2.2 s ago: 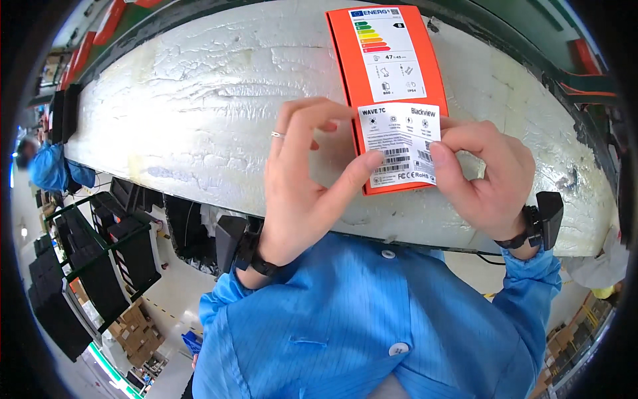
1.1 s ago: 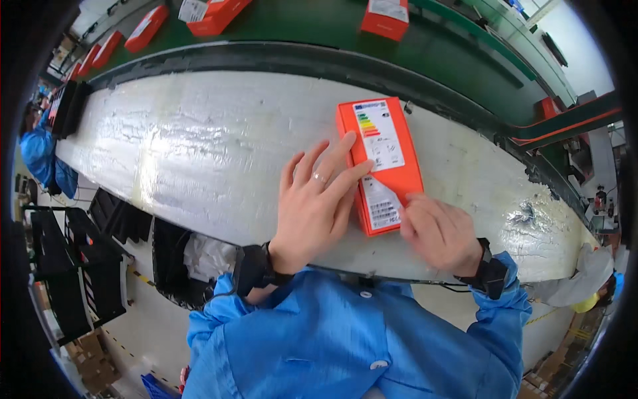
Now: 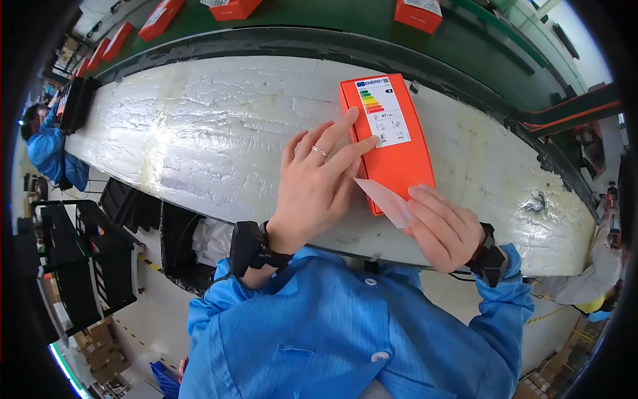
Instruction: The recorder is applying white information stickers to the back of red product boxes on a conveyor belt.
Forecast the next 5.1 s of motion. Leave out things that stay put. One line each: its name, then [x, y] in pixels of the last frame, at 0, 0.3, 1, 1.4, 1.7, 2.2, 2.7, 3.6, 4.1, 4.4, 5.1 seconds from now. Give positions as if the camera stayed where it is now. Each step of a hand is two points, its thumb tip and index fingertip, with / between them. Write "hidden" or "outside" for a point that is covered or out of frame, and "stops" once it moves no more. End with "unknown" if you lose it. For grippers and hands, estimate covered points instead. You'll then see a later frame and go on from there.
red product box: [388, 143] [389, 144] [388, 145] [388, 145] [388, 145] [388, 145] [388, 145] [380, 141] [408, 161] [436, 145] [471, 23]
red product box: [419, 13] [419, 13] [419, 13] [419, 13] [419, 13] [419, 13] [419, 13] [419, 13] [419, 13] [419, 13] [523, 62]
white barcode sticker: [386, 202] [390, 257] [396, 166] [389, 172] [390, 173] [389, 174] [391, 175] [388, 177] [429, 186] [459, 125] [490, 23]
white barcode sticker: [424, 5] [424, 5] [424, 5] [424, 5] [424, 5] [424, 5] [424, 5] [424, 5] [424, 5] [424, 5] [535, 69]
left hand: [345, 163]/[367, 143] [348, 161]/[367, 144] [373, 182]/[366, 184] [368, 191]/[358, 189] [368, 192]/[361, 190] [369, 195]/[358, 193] [367, 199]/[354, 194] [371, 118]/[358, 81] [385, 153]/[357, 123] [369, 131]/[352, 106] [360, 130]/[358, 98]
right hand: [403, 227]/[419, 220] [414, 260]/[428, 252] [435, 161]/[432, 162] [425, 162]/[421, 164] [426, 163]/[422, 167] [424, 166]/[427, 173] [425, 168]/[428, 172] [401, 203]/[419, 153] [426, 191]/[460, 145] [436, 181]/[434, 121] [512, 79]/[529, 71]

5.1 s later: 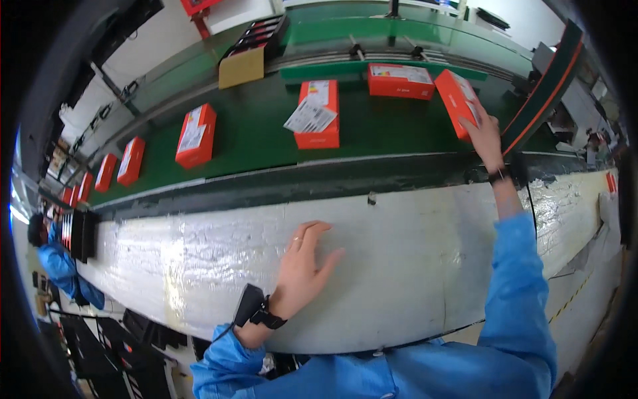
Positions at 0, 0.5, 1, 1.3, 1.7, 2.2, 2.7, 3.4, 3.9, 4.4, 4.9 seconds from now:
red product box: [460, 103] [381, 254] [384, 256] [384, 256] [384, 256] [384, 256] [384, 256] [384, 256] [384, 256] [384, 250] [430, 265]
white barcode sticker: [472, 108] [403, 277] [376, 309] [389, 327] [354, 323] [392, 274] [392, 279] [391, 280] [388, 281] [391, 260] [401, 164]
left hand: [335, 254]/[325, 228] [376, 276]/[373, 238] [380, 301]/[371, 288] [388, 323]/[395, 290] [346, 316]/[326, 330] [297, 320]/[287, 309] [362, 294]/[356, 293] [364, 297]/[359, 297] [364, 298]/[350, 292] [376, 232]/[359, 195] [360, 150]/[365, 152]
right hand: [457, 121]/[469, 100] [407, 275]/[414, 245] [412, 278]/[406, 275] [408, 304]/[397, 303] [391, 305]/[396, 301] [415, 277]/[418, 277] [414, 278]/[415, 280] [409, 279]/[414, 282] [406, 284]/[415, 285] [377, 298]/[389, 264] [421, 285]/[417, 244]

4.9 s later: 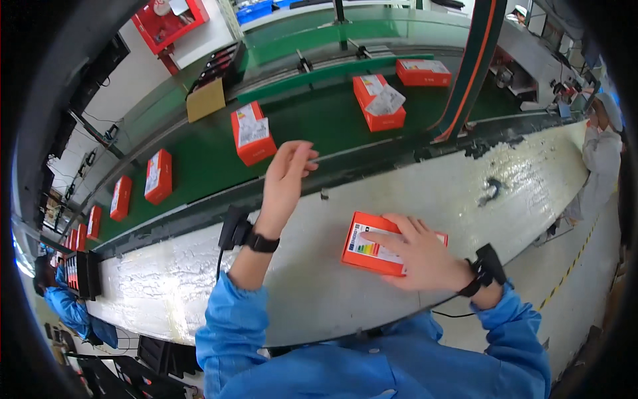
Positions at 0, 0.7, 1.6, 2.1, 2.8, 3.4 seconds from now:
red product box: [393, 245] [418, 74] stops
red product box: [378, 102] [390, 99] [322, 239] stops
white barcode sticker: [390, 160] [422, 65] stops
white barcode sticker: [385, 102] [397, 101] [331, 264] [322, 287] [311, 285] [342, 251]
left hand: [302, 151]/[311, 152] [295, 192]/[296, 190] [325, 276]/[325, 242] [336, 278]/[332, 259] [326, 284]/[323, 273] [229, 330]/[217, 328]
right hand: [387, 265]/[369, 226] [385, 113]/[395, 86] [358, 264]/[365, 257] [354, 256]/[351, 258] [343, 275]/[338, 275] [367, 243]/[371, 244]

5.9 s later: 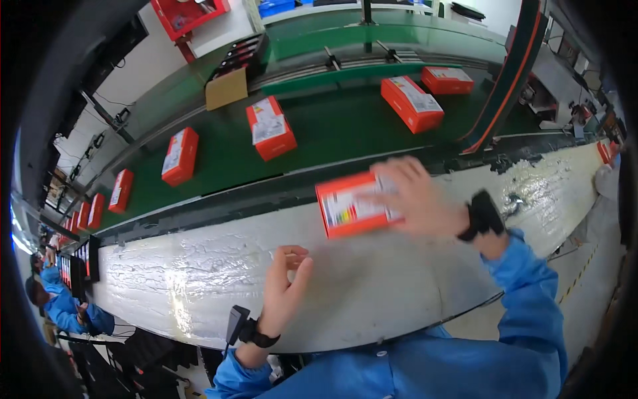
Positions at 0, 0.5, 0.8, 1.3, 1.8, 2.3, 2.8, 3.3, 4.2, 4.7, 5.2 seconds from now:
red product box: [364, 202] [430, 92] stops
red product box: [412, 104] [420, 105] [365, 199] [351, 231] [351, 231] [351, 231] [351, 231] [351, 231] [351, 231] [351, 231] [378, 223]
white barcode sticker: [423, 102] [428, 101] [381, 217] [363, 279] [367, 298] [353, 285] [359, 252] [357, 255] [356, 258] [356, 257] [405, 225]
left hand: [311, 260]/[307, 252] [326, 254]/[319, 243] [352, 237]/[341, 206] [364, 276]/[350, 245] [371, 286]/[371, 271] [289, 323]/[270, 333] [270, 306]/[261, 302] [331, 260]/[329, 262] [333, 261]/[330, 262] [337, 255]/[322, 242] [343, 246]/[325, 236]
right hand: [390, 224]/[362, 195] [419, 120]/[424, 94] [374, 231]/[388, 185] [385, 258]/[386, 254] [385, 272]/[381, 276] [385, 271]/[389, 266] [386, 243]/[388, 245] [384, 247]/[389, 252] [378, 247]/[386, 253] [374, 249]/[388, 250] [379, 291]/[384, 239]

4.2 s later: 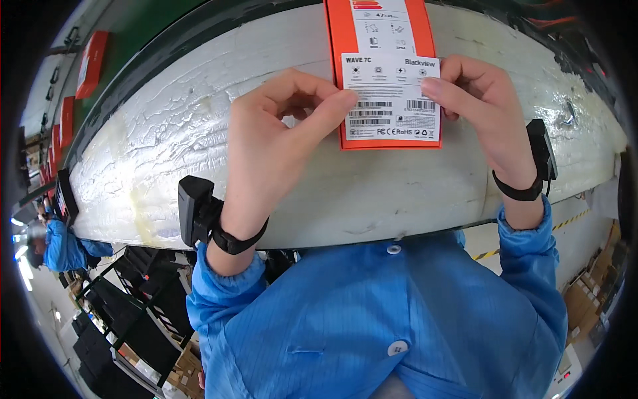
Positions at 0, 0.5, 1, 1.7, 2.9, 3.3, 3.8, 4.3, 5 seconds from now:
red product box: [384, 58] [384, 58] [434, 45] outside hidden hidden hidden hidden hidden
red product box: outside outside outside outside [373, 61] stops
white barcode sticker: [391, 97] [388, 97] [491, 63] [453, 14] hidden hidden hidden hidden hidden
white barcode sticker: outside outside outside outside [399, 131] [431, 134] [400, 173] [387, 193] [347, 198]
left hand: [341, 100]/[334, 102] [349, 90]/[320, 67] [356, 78]/[325, 60] [376, 57]/outside [347, 58]/[332, 11] [399, 116]/[369, 44] [415, 138]/[404, 108] [408, 153]/[404, 100] [366, 158]/[334, 168]
right hand: [429, 88]/[435, 101] [418, 88]/[438, 98] [415, 162]/[437, 76] [459, 63]/outside [398, 116]/[415, 47] [439, 96]/[442, 103] [461, 119]/[451, 123] [448, 127]/[436, 129] [417, 148]/[408, 137]

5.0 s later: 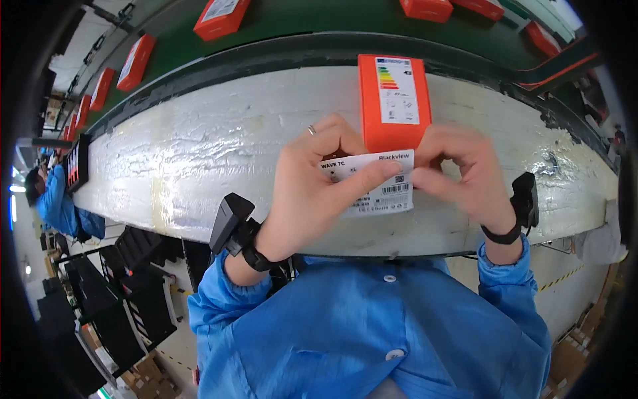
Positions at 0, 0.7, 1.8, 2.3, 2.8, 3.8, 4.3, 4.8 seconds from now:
red product box: [395, 115] [395, 115] [395, 115] [395, 114] [409, 32] hidden hidden hidden
red product box: [426, 9] [426, 9] [426, 9] [426, 9] [426, 9] [404, 121] [400, 113] [400, 113]
white barcode sticker: [371, 184] [395, 139] [403, 142] [418, 141] hidden hidden hidden hidden
white barcode sticker: outside outside outside outside outside [457, 126] [435, 154] [431, 156]
left hand: [381, 172]/[360, 176] [344, 160]/[336, 143] [365, 154]/[353, 148] [376, 88]/[357, 72] [321, 100]/[324, 107] [394, 132]/[382, 85] [409, 166]/[404, 151] [414, 177]/[401, 170]
right hand: [414, 168]/[409, 162] [433, 146]/[432, 149] [422, 149]/[428, 155] [397, 182]/[419, 125] [429, 67]/[412, 21] [437, 138]/[436, 131] [453, 146]/[446, 146] [433, 163]/[421, 164]

